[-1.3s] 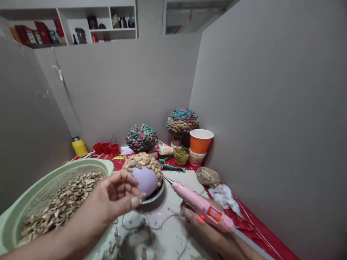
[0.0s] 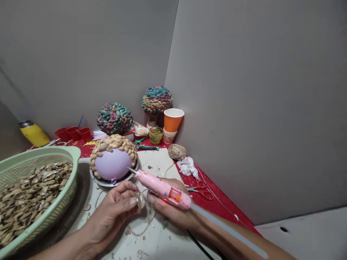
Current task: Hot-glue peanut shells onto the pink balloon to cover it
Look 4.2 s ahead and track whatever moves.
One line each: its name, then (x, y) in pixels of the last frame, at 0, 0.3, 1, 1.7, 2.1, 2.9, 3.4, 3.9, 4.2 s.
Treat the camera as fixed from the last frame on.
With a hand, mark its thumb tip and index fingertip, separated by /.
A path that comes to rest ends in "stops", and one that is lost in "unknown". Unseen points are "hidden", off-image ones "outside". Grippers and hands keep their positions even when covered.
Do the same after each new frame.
pink hot glue gun: hidden hidden (158, 198) (156, 196) (155, 198) (158, 192) (163, 177) (166, 174) (166, 175)
peanut shell: (140, 201) (140, 199) (139, 201) (138, 196) (139, 199) (139, 195) (136, 193) stops
left hand: (139, 199)/(138, 188) (137, 199)/(133, 187) (136, 207)/(135, 208) (137, 201)/(133, 200) (137, 204)/(135, 206) (139, 200)/(133, 191) (134, 195)/(128, 187) (134, 195)/(131, 187) (134, 194)/(132, 187)

